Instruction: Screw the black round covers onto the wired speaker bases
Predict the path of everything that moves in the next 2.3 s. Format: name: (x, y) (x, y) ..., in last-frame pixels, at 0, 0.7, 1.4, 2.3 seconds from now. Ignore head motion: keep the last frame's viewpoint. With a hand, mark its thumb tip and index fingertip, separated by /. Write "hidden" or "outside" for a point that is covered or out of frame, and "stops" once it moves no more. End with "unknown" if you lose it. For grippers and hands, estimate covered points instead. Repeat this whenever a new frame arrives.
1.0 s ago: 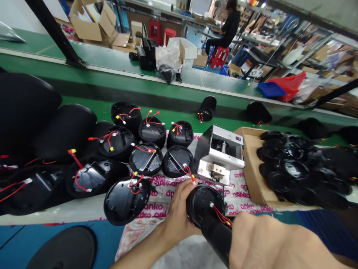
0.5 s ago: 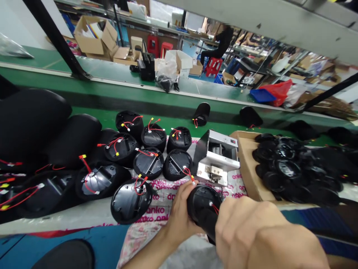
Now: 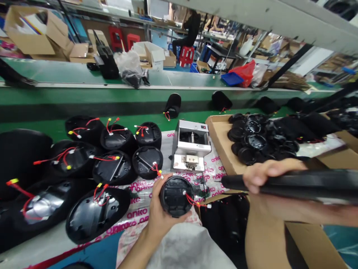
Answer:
black electric screwdriver: (296, 185) (248, 176) (239, 172) (281, 141)
right hand: outside/(269, 175) (280, 183)/(235, 170) (268, 180)/(225, 166) (311, 152)/(273, 129)

